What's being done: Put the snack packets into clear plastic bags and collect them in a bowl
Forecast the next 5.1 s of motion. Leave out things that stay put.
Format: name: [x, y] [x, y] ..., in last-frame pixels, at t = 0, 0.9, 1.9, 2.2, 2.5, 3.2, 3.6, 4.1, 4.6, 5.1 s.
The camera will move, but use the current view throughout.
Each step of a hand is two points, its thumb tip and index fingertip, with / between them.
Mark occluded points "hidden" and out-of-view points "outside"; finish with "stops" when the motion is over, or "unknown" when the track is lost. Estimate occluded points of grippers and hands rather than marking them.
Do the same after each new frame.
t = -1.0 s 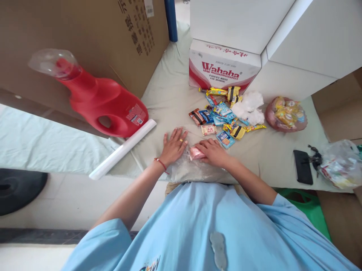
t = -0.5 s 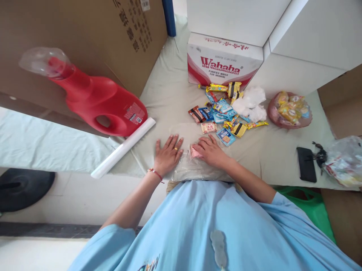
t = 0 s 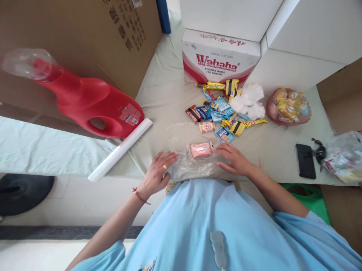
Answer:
pink snack packet: [201, 150] [201, 150] [200, 149] [200, 150] [199, 150] [196, 151] [196, 151] [199, 148] [199, 148] [193, 148]
clear plastic bag: [195, 158] [194, 148] [192, 142] [192, 143] [186, 147] [190, 151] [192, 151] [201, 148] [197, 147] [192, 146]
left hand: [171, 170]/[179, 158] [176, 144]/[176, 146] [198, 155]/[202, 151] [197, 157]/[203, 150] [195, 157]/[200, 155] [172, 140]/[171, 141] [182, 156]/[185, 155] [196, 162]/[198, 147] [196, 162]/[203, 148] [191, 161]/[199, 154]
right hand: [216, 167]/[211, 155] [219, 139]/[215, 136] [199, 129]/[198, 123] [197, 129]/[197, 129] [202, 153]/[195, 149] [195, 158]/[189, 156] [194, 163]/[189, 158] [215, 148]/[216, 143] [205, 144]/[204, 146] [198, 146]/[194, 145]

